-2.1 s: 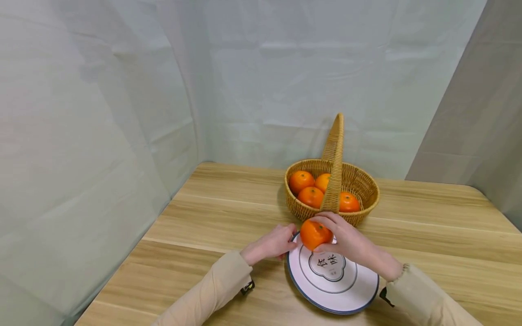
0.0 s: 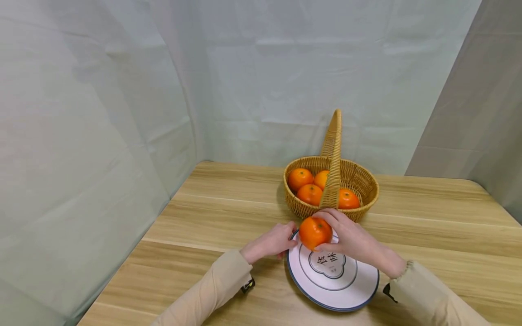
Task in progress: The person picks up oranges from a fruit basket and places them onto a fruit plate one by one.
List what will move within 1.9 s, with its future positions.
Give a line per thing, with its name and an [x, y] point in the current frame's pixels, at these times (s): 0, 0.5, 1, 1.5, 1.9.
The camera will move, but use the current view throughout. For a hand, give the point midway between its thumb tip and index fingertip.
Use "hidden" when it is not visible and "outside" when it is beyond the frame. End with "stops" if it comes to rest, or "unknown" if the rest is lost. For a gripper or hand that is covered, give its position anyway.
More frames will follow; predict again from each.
right hand: [306, 235] [314, 226] [327, 219] [331, 214] [335, 212]

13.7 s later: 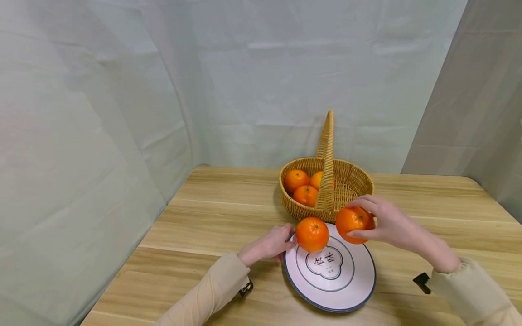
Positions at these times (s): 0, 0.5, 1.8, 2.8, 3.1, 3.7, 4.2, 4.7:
orange: [354, 225] [352, 229] [348, 236] [346, 237] stops
right hand: [341, 223] [338, 228] [332, 236] [330, 238] stops

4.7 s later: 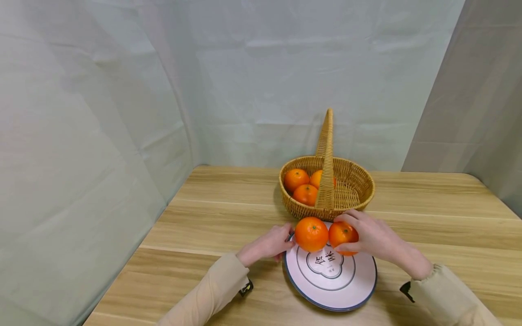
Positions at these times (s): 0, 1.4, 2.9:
right hand: [328, 238] [332, 227] unknown

